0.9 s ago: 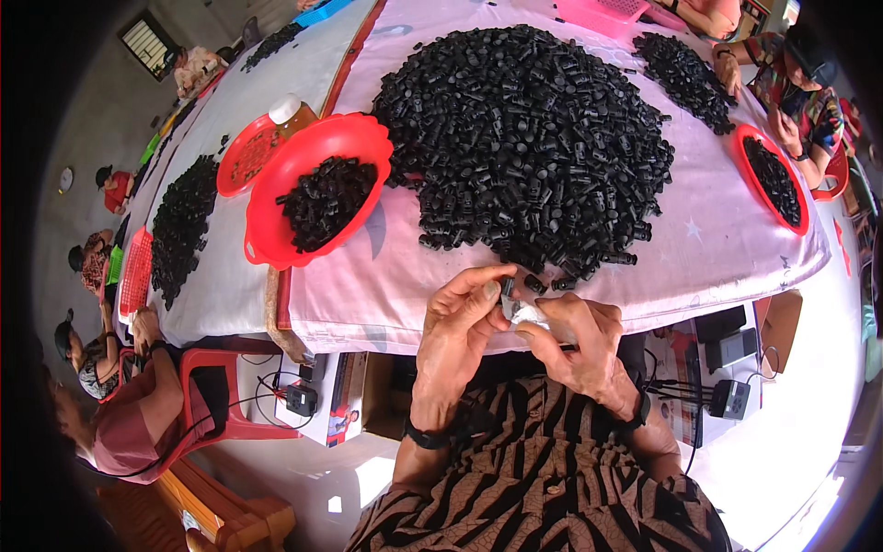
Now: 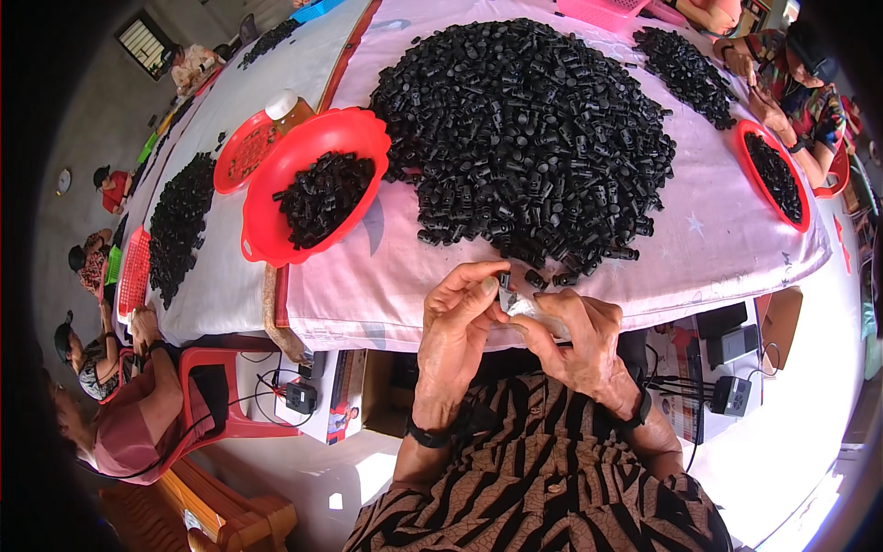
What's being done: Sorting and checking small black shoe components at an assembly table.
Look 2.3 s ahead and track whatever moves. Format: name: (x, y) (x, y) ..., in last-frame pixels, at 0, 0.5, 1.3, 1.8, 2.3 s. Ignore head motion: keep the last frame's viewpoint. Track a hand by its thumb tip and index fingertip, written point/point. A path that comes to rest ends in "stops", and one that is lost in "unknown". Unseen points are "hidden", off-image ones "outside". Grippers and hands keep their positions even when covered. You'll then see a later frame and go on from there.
small white-wrapped metal tool: (526, 309) (589, 247) (630, 223) stops
left hand: (488, 281)/(502, 264) (494, 285)/(509, 262) (493, 275)/(503, 280) (413, 229)/(412, 213) (552, 298)/(542, 282)
right hand: (518, 323)/(544, 307) (592, 262)/(608, 255) (636, 239)/(640, 244) (629, 235)/(639, 240) (626, 237)/(637, 240)

